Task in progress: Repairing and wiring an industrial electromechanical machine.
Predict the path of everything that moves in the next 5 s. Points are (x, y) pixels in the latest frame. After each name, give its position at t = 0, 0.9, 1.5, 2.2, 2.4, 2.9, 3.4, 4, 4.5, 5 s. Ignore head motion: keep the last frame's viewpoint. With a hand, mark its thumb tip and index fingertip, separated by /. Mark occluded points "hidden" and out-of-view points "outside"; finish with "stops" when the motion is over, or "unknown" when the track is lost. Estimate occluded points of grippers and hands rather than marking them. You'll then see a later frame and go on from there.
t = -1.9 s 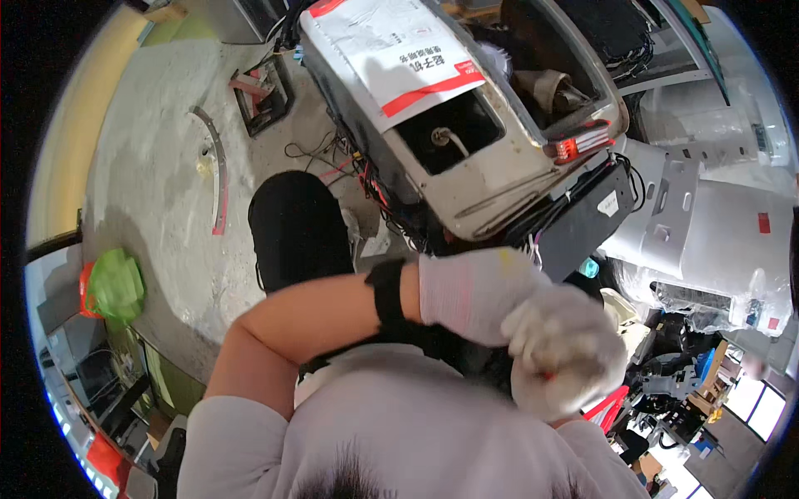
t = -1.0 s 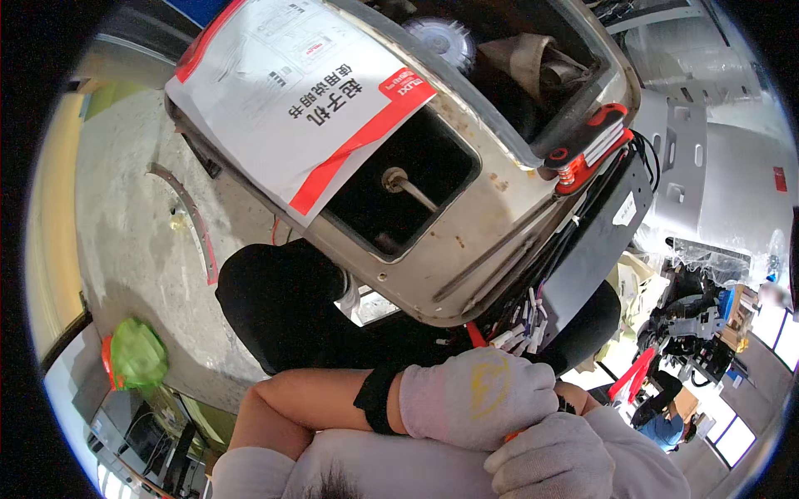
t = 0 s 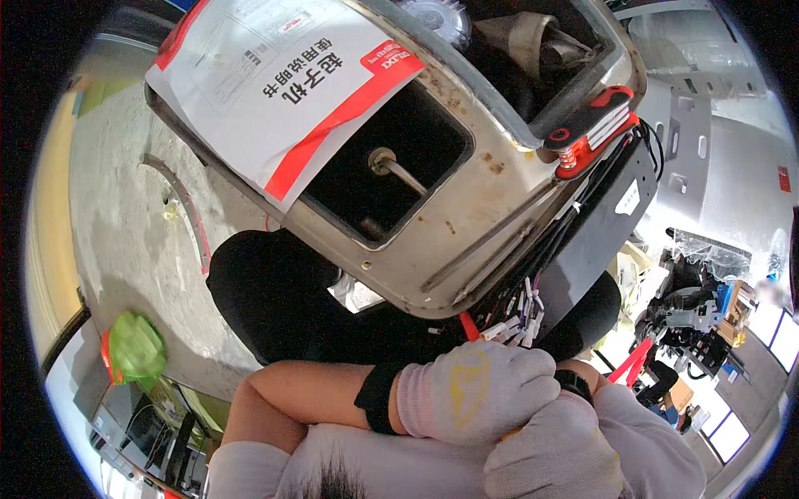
red and orange screwdriver: (487, 374) (492, 382) (489, 375) (543, 389) (521, 399) (507, 382) (510, 382) (509, 395) (502, 408) (505, 420)
left hand: (528, 425)/(538, 397) (511, 433)/(523, 408) (520, 422)/(536, 396) (529, 385)/(561, 329) (522, 392)/(557, 331) (527, 380)/(559, 311) (517, 369)/(519, 319) (517, 389)/(553, 327) (519, 397)/(533, 340) (499, 391)/(508, 347)
right hand: outside outside outside (649, 437)/(626, 397) (621, 465)/(597, 422) (596, 451)/(594, 414) (604, 464)/(597, 431) (569, 447)/(588, 426) (540, 469)/(553, 458) outside/(543, 480)

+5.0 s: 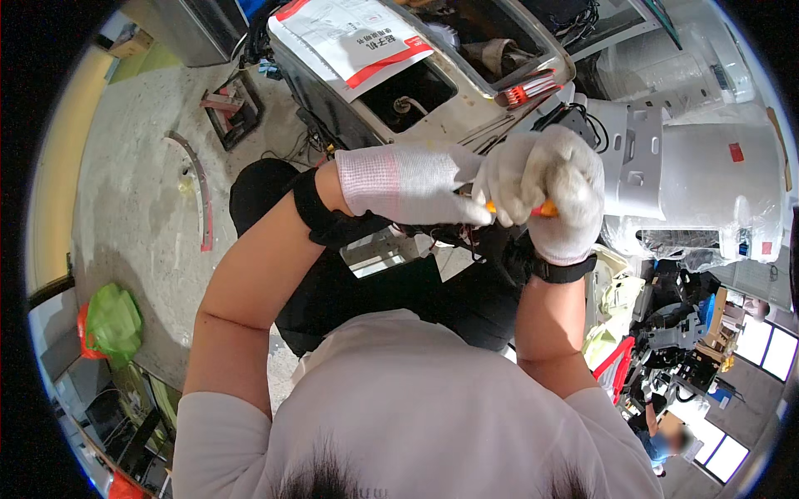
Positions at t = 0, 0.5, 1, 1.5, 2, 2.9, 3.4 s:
red and orange screwdriver: (491, 207) (484, 204) (492, 191) (486, 215) (472, 181) (472, 198) (501, 190)
left hand: (485, 229)/(487, 204) (490, 221)/(490, 192) (493, 216)/(491, 188) (502, 238)/(501, 204) (385, 202)/(382, 174) (385, 194)/(389, 179) (386, 193)/(390, 180)
right hand: (551, 173)/(530, 196) (527, 151)/(526, 174) (506, 160)/(507, 155) (529, 191)/(543, 177) (579, 204)/(535, 195) (530, 283)/(510, 272) (616, 236)/(563, 246)

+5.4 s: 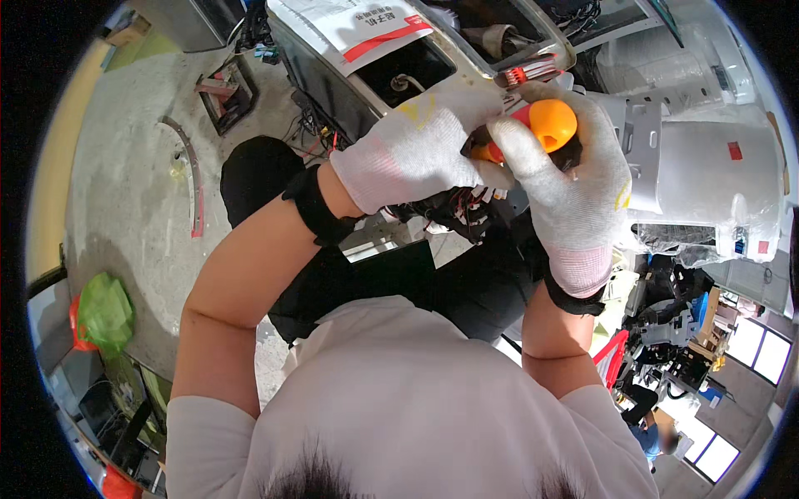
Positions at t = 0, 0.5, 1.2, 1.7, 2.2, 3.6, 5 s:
red and orange screwdriver: (492, 152) (496, 166) (491, 168) (363, 83) (446, 180) (297, 233) (311, 244)
left hand: (504, 175)/(516, 112) (503, 186)/(528, 117) (503, 206)/(501, 165) (397, 98)/(431, 58) (423, 256)/(453, 255) (315, 257)/(312, 265) (304, 262)/(307, 253)
right hand: (496, 133)/(537, 92) (498, 168)/(538, 100) (499, 199)/(541, 115) (602, 218)/(601, 186) (423, 327)/(418, 273) (420, 264)/(435, 232) unknown

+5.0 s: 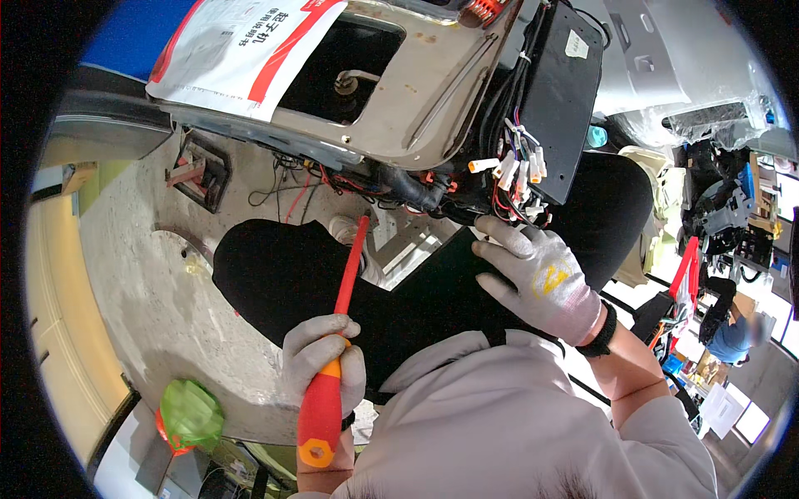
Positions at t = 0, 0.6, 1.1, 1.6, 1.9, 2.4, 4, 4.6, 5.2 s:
red and orange screwdriver: (338, 327) (418, 335) (441, 309) (549, 261) (578, 206) (720, 282) hidden hidden hidden
wire bundle with white connectors: (516, 162) (516, 162) (516, 162) (516, 162) (516, 162) (516, 162) (516, 162) (511, 182) (487, 196)
left hand: (341, 346)/(338, 343) (433, 368)/(428, 362) (452, 341)/(456, 334) (535, 333)/(576, 315) (570, 277)/(616, 242) (525, 275)/(556, 255) (422, 110)/(413, 98) (437, 119)/(425, 98) (417, 128)/(416, 107)

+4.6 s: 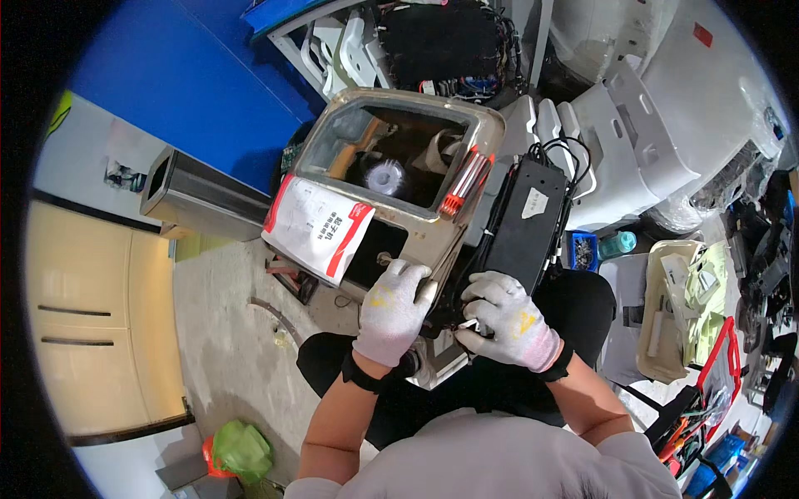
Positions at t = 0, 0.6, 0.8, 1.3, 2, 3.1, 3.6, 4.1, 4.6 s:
long metal tweezers: (439, 263) (434, 262) (397, 303) (358, 339) (380, 358) (448, 364) (445, 321) (432, 319) (437, 317)
wire bundle with white connectors: (472, 324) (457, 333) (455, 332) (455, 328) (468, 321) (486, 309) (490, 306) stops
left hand: (430, 285)/(424, 271) (417, 292)/(414, 281) (405, 301)/(401, 291) (388, 337)/(379, 325) (394, 355)/(398, 331) (448, 356)/(449, 343) (451, 329)/(452, 318) (446, 325)/(445, 314) (449, 325)/(449, 312)
right hand: (464, 334)/(471, 313) (453, 338)/(452, 309) (452, 338)/(454, 311) (452, 335)/(456, 311) (462, 319)/(461, 307) (482, 306)/(487, 307) stops

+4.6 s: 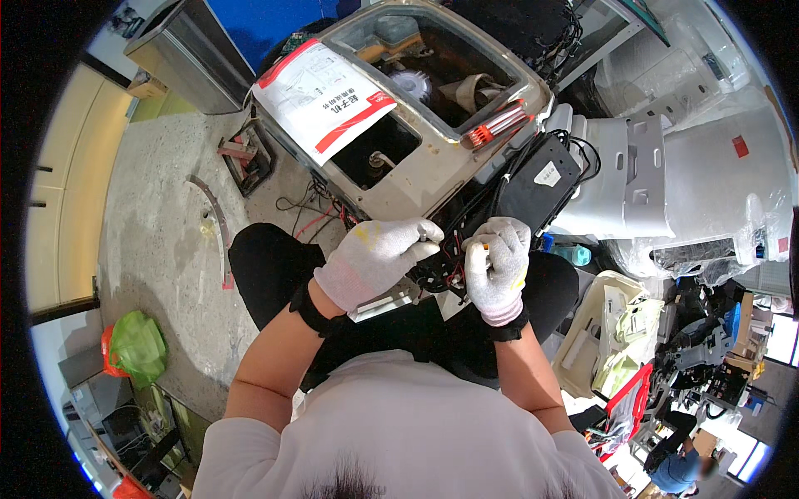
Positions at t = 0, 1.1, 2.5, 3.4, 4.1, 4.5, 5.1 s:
wire bundle with white connectors: (477, 249) (434, 255) (476, 247) hidden (439, 261) (441, 248) (452, 248)
left hand: (431, 252)/(435, 239) (432, 264)/(439, 244) (423, 273)/(433, 258) (430, 268)/(433, 252) (436, 263)/(441, 247) (440, 264)/(441, 243) (443, 267)/(443, 249)
right hand: (469, 244)/(475, 247) (424, 255)/(437, 243) (443, 249)/(425, 240) (438, 247)/(427, 247) (433, 257)/(443, 250) (439, 260)/(442, 247) (451, 262)/(457, 248)

